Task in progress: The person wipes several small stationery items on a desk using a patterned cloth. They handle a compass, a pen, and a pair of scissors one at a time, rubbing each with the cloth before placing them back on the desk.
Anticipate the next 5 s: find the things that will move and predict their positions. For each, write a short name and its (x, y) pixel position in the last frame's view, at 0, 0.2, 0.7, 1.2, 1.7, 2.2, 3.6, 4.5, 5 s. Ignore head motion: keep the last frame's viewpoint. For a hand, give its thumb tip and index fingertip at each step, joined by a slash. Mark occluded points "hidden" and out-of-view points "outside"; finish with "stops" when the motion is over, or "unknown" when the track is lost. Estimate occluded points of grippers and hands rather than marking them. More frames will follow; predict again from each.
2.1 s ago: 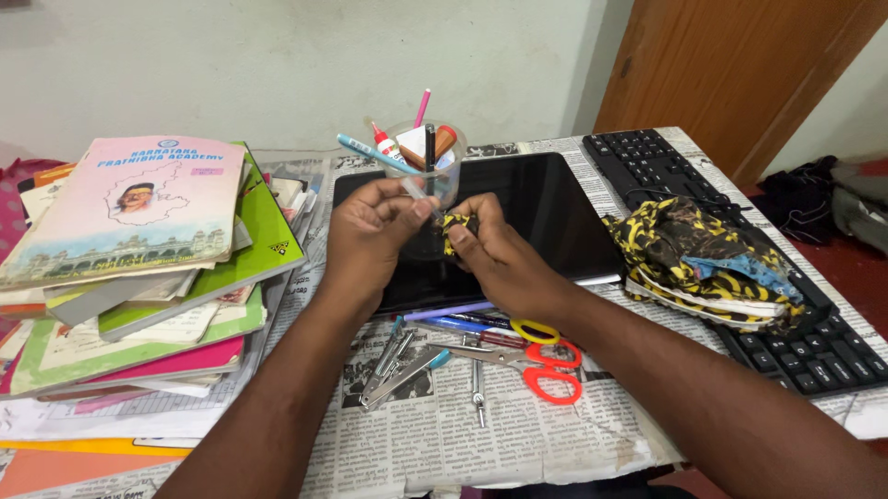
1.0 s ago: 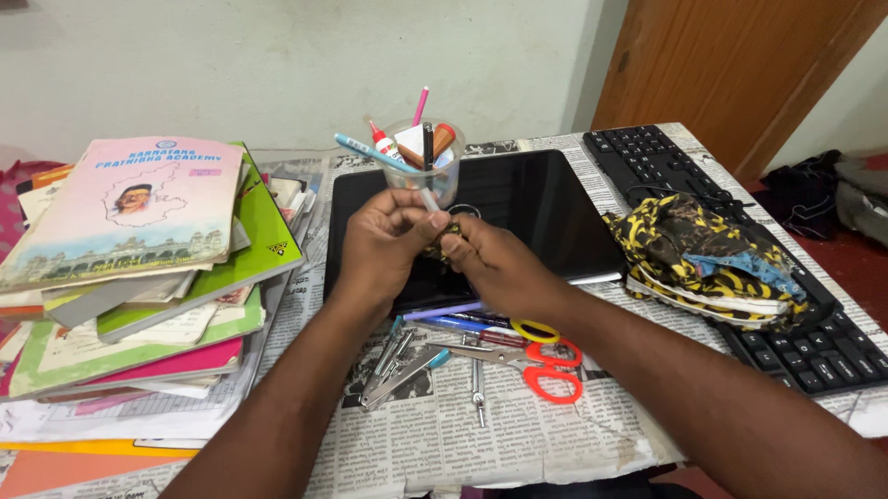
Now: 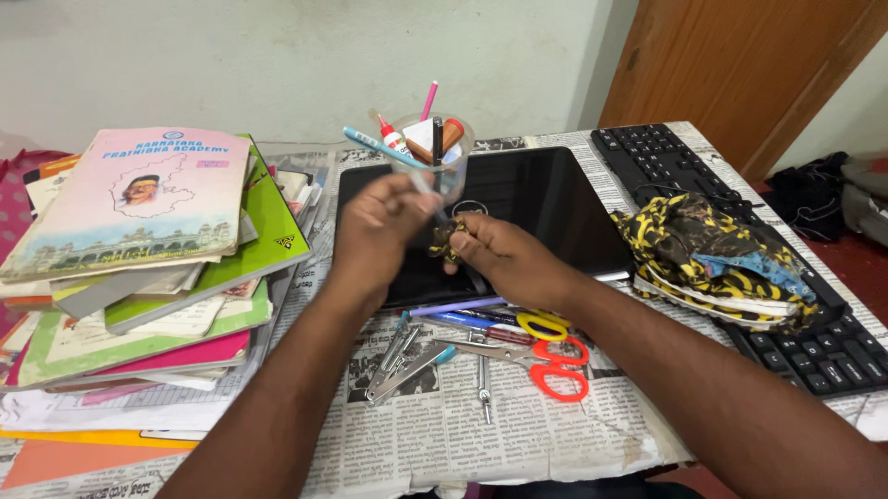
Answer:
dark pen with clear cap: (441, 216) (443, 214) (430, 216) (427, 217) (437, 216) (413, 230) (445, 242) (432, 247) (437, 247)
small black and yellow patterned cloth: (445, 243) (454, 228) (448, 244) (447, 249) (449, 241) (443, 261) (471, 205) (448, 226) (458, 226)
left hand: (433, 202)/(434, 184) (436, 202)/(436, 185) (411, 187)/(407, 172) (408, 188)/(405, 178) (426, 191)/(418, 180) (388, 185)/(393, 183) (447, 216)/(464, 208) (433, 211)/(455, 196) (440, 216)/(462, 203)
right hand: (450, 238)/(442, 256) (459, 225)/(448, 242) (452, 244)/(445, 260) (450, 254)/(443, 264) (449, 247)/(444, 256) (447, 244)/(436, 253) (477, 224)/(469, 202) (455, 248)/(449, 230) (462, 229)/(462, 212)

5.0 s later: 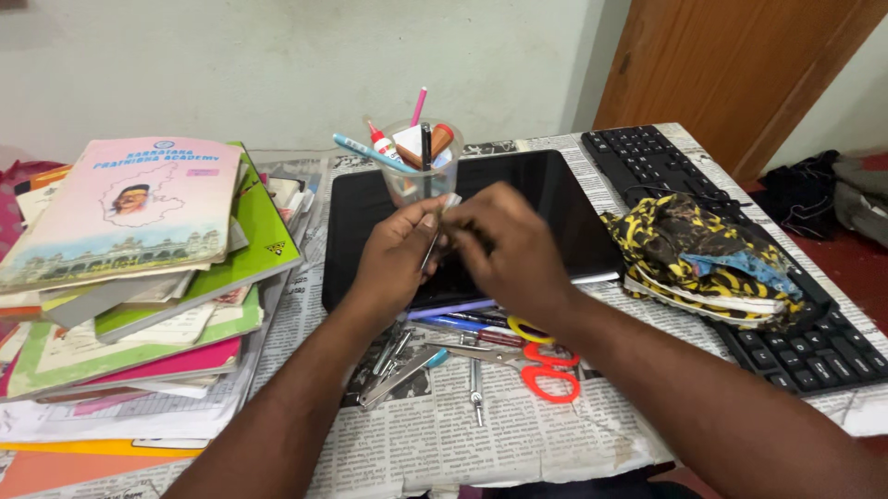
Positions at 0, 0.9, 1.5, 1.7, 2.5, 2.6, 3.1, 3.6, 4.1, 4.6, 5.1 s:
dark pen with clear cap: (430, 251) (430, 258) (423, 260) (433, 255) (433, 264) (439, 256) (449, 241) (459, 234) (434, 250) (460, 250) (452, 245)
small black and yellow patterned cloth: (450, 230) (472, 209) (437, 239) (468, 207) (438, 217) (464, 200) (454, 210) (461, 211) (488, 194) (466, 203) (450, 212)
left hand: (433, 220)/(454, 207) (432, 227)/(452, 211) (427, 219)/(449, 199) (435, 227)/(451, 209) (449, 227)/(457, 224) (450, 232)/(461, 224) (452, 248)/(451, 206) (454, 248)/(432, 191) (443, 230)/(436, 194) (454, 242)/(444, 184) (434, 220)/(430, 177)
right hand: (453, 233)/(453, 215) (464, 213)/(469, 198) (444, 261)/(442, 244) (465, 213)/(472, 201) (458, 224)/(456, 206) (474, 202)/(472, 188) (472, 219)/(457, 204) (487, 216)/(462, 201) (502, 192)/(497, 178) (468, 211)/(463, 181) (459, 221)/(450, 210)

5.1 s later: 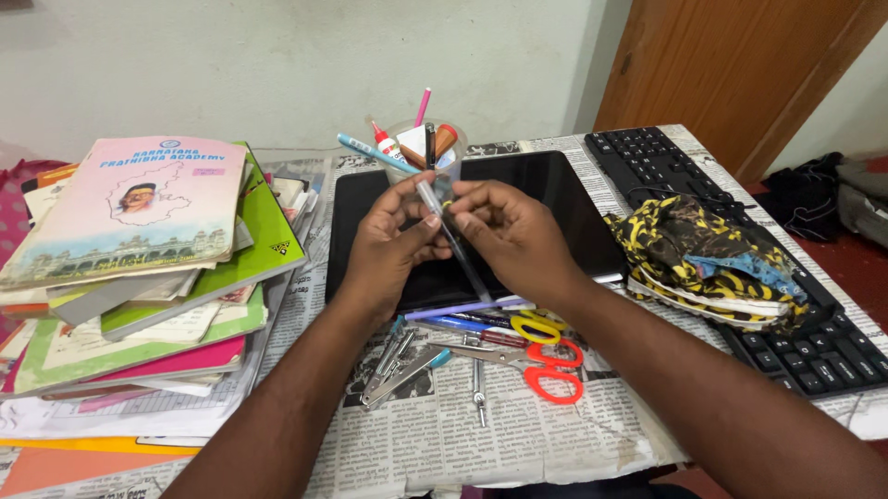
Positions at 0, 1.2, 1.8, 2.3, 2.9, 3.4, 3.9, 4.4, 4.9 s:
dark pen with clear cap: (454, 244) (436, 211) (437, 209) (434, 214) (424, 215) (435, 221) (437, 224) (435, 212) (434, 222)
small black and yellow patterned cloth: (452, 211) (449, 241) (455, 222) (450, 230) (458, 231) (459, 235) (446, 246) (460, 232) (446, 244)
left hand: (436, 219)/(433, 176) (435, 220)/(427, 192) (444, 227)/(425, 189) (437, 229)/(424, 196) (440, 216)/(433, 203) (426, 211)/(422, 195) (434, 214)/(432, 183) stops
right hand: (461, 220)/(452, 209) (425, 270)/(456, 221) (452, 236)/(466, 231) (453, 239)/(463, 207) (444, 241)/(456, 220) (446, 249)/(449, 224) (445, 236)/(434, 248) (438, 238)/(434, 224) (447, 239)/(453, 240)

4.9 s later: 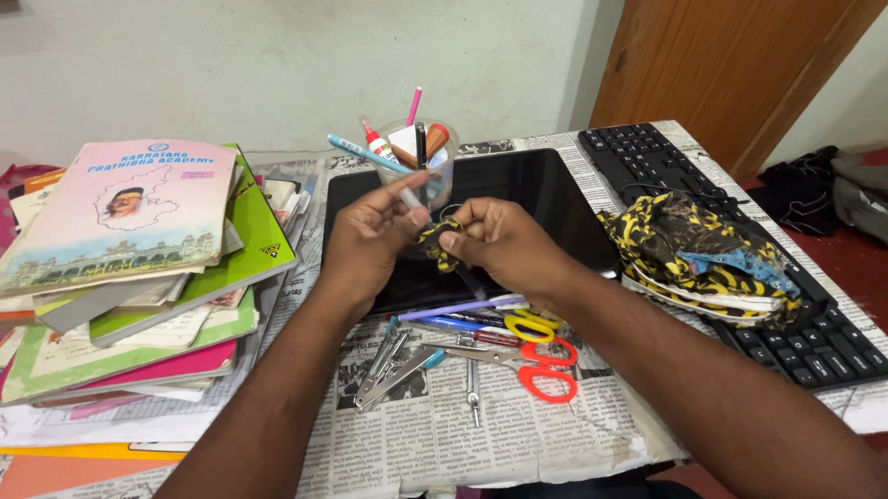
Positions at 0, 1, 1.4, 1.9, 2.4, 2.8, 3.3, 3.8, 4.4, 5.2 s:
dark pen with clear cap: (427, 222) (417, 227) (408, 225) (414, 223) (422, 223) (425, 226) (406, 222) (407, 225) (413, 233) (400, 236)
small black and yellow patterned cloth: (440, 244) (434, 253) (435, 250) (434, 246) (433, 242) (437, 247) (435, 257) (425, 252) (429, 264) (433, 278)
left hand: (427, 219)/(428, 179) (411, 206)/(414, 172) (382, 190)/(375, 160) (399, 197)/(395, 166) (415, 204)/(412, 173) (417, 208)/(413, 176) (382, 188)/(378, 168) (387, 195)/(382, 177) (396, 198)/(393, 185) (366, 189)/(364, 179)
right hand: (441, 239)/(447, 240) (434, 248)/(434, 249) (434, 245)/(435, 247) (437, 245)/(439, 244) (434, 239)/(437, 235) (434, 244)/(439, 239) (434, 253)/(443, 251) (430, 254)/(438, 251) (429, 263)/(441, 253) (435, 288)/(443, 270)

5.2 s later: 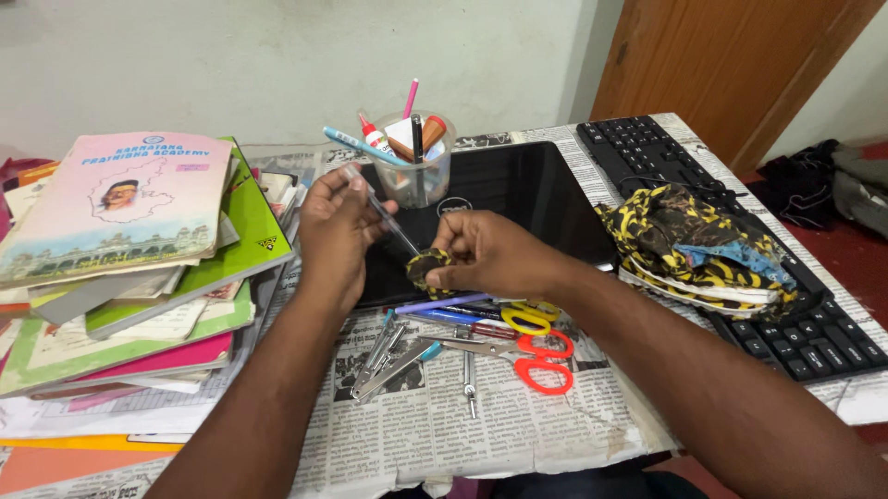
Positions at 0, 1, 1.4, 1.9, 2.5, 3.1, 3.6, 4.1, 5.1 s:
dark pen with clear cap: (395, 229) (412, 256) (410, 262) (419, 252) (436, 229) (434, 238) (412, 252) (413, 241) (426, 257)
small black and yellow patterned cloth: (429, 272) (451, 207) (450, 209) (474, 194) (464, 201) (447, 208) (435, 215) (454, 200) (420, 203)
left hand: (360, 181)/(359, 171) (429, 217)/(437, 201) (430, 232)/(440, 199) (433, 234)/(430, 194) (437, 234)/(435, 208) (439, 234)/(431, 207) (430, 226)/(420, 189) (423, 217)/(414, 186) (427, 222)/(413, 176)
right hand: (431, 281)/(438, 263) (467, 210)/(451, 193) (461, 214)/(453, 196) (473, 197)/(467, 180) (465, 201)/(460, 187) (450, 216)/(447, 203) (438, 246)/(436, 221) (449, 201)/(446, 173) (432, 251)/(418, 217)

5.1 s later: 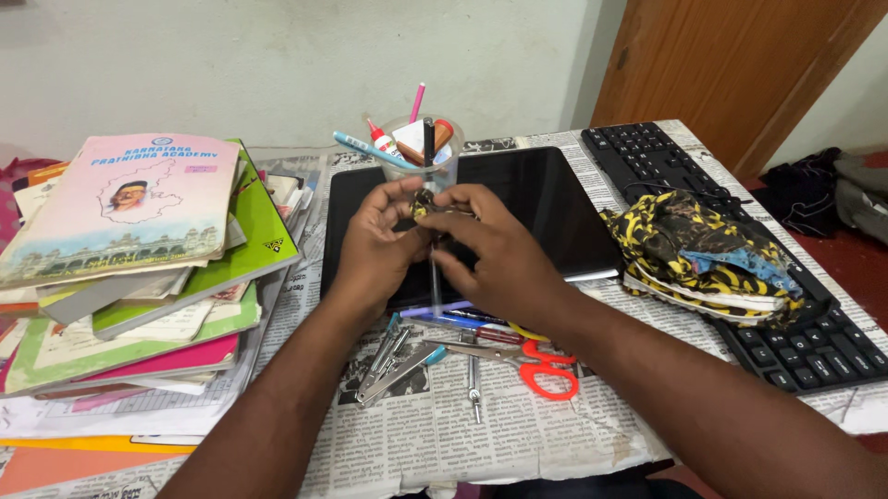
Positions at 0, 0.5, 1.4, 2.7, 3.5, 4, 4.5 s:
dark pen with clear cap: (434, 263) (417, 219) (436, 242) (447, 236) (427, 210) (429, 208) (440, 217)
small black and yellow patterned cloth: (430, 209) (435, 244) (486, 200) (444, 215) (450, 227) (453, 224) (451, 233)
left hand: (436, 228)/(423, 183) (411, 212)/(399, 187) (437, 255)/(431, 217) (447, 244)/(446, 189) (435, 223)/(434, 203) (436, 217)/(432, 209) (423, 206)/(431, 198)
right hand: (441, 257)/(428, 224) (448, 260)/(431, 247) (487, 206)/(484, 190) (451, 226)/(454, 219) (450, 236)/(442, 195) (472, 239)/(450, 199) (448, 233)/(439, 244)

